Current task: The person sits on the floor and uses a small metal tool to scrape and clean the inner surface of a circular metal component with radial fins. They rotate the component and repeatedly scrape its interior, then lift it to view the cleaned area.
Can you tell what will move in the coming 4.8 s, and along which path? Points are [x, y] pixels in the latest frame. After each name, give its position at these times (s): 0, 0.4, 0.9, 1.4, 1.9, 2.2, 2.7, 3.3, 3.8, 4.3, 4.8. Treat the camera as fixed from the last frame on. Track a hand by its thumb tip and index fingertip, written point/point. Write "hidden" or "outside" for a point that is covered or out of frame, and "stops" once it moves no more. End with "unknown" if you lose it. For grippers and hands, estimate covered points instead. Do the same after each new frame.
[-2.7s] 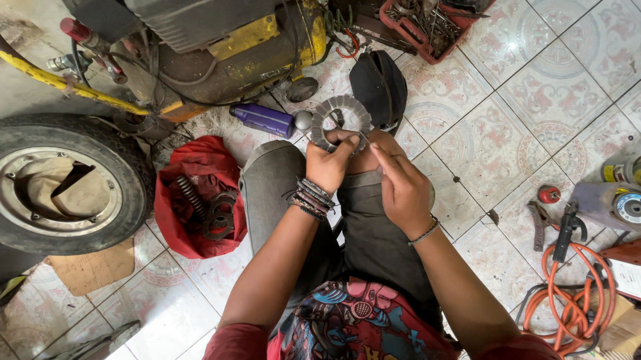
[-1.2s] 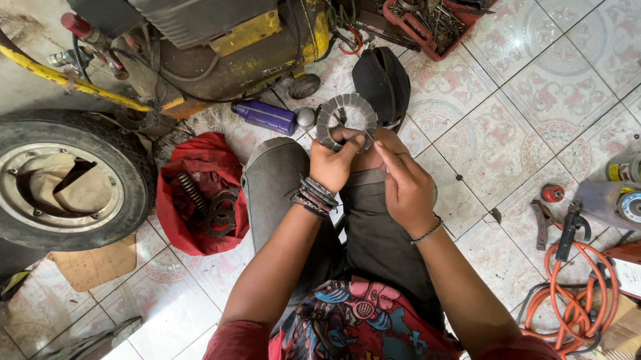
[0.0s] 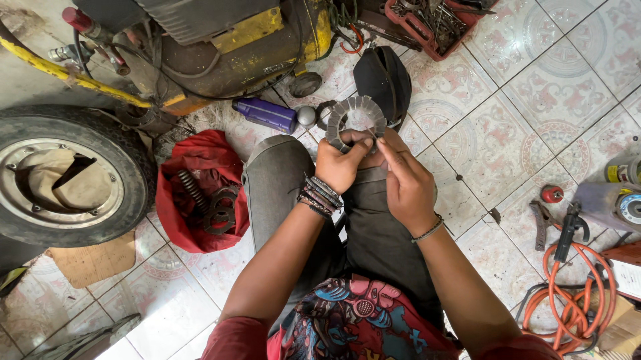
segmented metal ring (clutch plate): [356, 125] [350, 122] [350, 121] [349, 122] [339, 118] [335, 115] [341, 119] [339, 117] [348, 121] [349, 122] [341, 121]
left hand: [369, 139]/[371, 138] [365, 136]/[367, 135] [364, 136]/[366, 134] [362, 136]/[366, 134] [354, 130]/[356, 128] [350, 126]/[351, 125] [356, 131]/[359, 128] [355, 131]/[357, 129] [361, 135]/[364, 133] [364, 136]/[366, 133] [355, 132]/[357, 130]

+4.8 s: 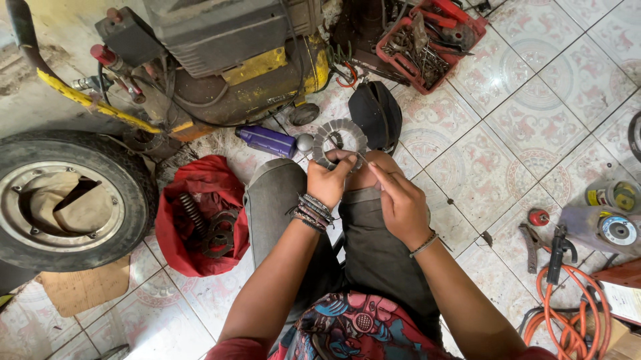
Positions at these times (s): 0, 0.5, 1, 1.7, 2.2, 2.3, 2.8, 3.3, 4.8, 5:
segmented metal ring (clutch plate): [340, 146] [341, 146] [338, 146] [348, 149] [339, 145] [341, 146] [326, 139] [336, 148] [329, 145] [317, 139]
thin metal scraping tool: [366, 160] [367, 160] [365, 161] [368, 160] [365, 162] [367, 161] [368, 162] [359, 154] [348, 154] [348, 153]
left hand: [352, 156]/[354, 154] [354, 157]/[356, 156] [352, 155]/[354, 154] [361, 163]/[362, 161] [352, 157]/[356, 156] [356, 158]/[358, 157] [341, 150]/[344, 148] [344, 158]/[348, 153] [342, 155]/[345, 156] [329, 149]/[334, 150]
right hand: [389, 184]/[370, 162] [390, 185]/[372, 163] [388, 186]/[371, 165] [389, 183]/[370, 162] [388, 185]/[370, 164] [390, 184]/[371, 163] [390, 183]/[373, 164] [386, 173]/[365, 157] [375, 175]/[352, 155] [374, 175]/[353, 156]

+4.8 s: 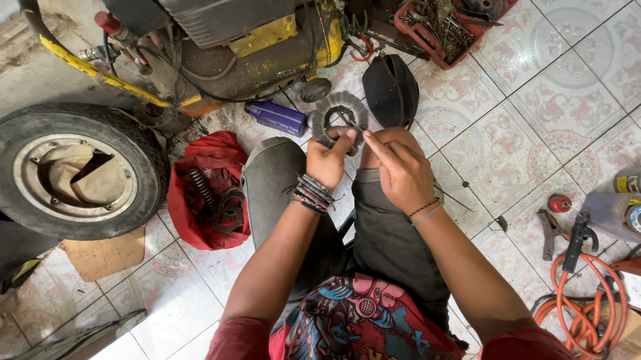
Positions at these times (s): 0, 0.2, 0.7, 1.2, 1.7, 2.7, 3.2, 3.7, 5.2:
segmented metal ring (clutch plate): [340, 121] [328, 114] [326, 114] [324, 114] [328, 115] [346, 124] [312, 110] [335, 122] [325, 118]
thin metal scraping tool: [360, 129] [360, 129] [359, 129] [363, 132] [360, 131] [357, 129] [357, 134] [378, 141] [356, 132]
left hand: [354, 131]/[357, 133] [340, 125]/[345, 126] [339, 125]/[342, 127] [337, 124]/[340, 124] [339, 127]/[342, 131] [356, 133]/[359, 135] [326, 121]/[332, 122] [346, 132]/[349, 130] [338, 128]/[343, 131]
right hand: [387, 153]/[364, 131] [386, 152]/[364, 132] [388, 151]/[364, 133] [391, 154]/[369, 136] [390, 153]/[366, 134] [384, 151]/[363, 130] [386, 155]/[362, 137] [398, 160]/[382, 141] [384, 151]/[360, 132]

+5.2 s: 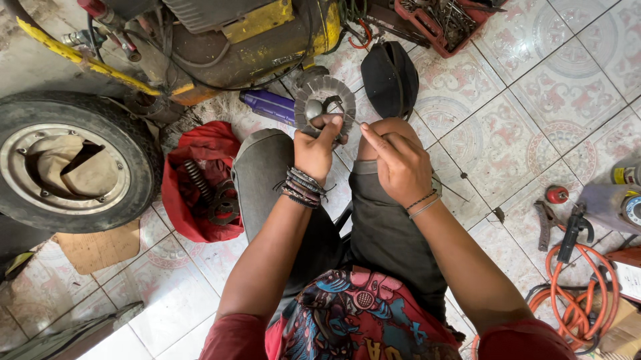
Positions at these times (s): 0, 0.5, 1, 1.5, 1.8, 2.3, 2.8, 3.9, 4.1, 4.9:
thin metal scraping tool: [357, 122] [359, 121] [375, 128] [366, 117] [361, 120] stops
right hand: [386, 143]/[360, 123] [388, 143]/[364, 124] [396, 149]/[378, 130] [392, 141]/[372, 121] [388, 143]/[367, 123] [386, 143]/[361, 123] [385, 141]/[360, 120] [386, 143]/[361, 121] [384, 142]/[360, 120] [386, 145]/[362, 126]

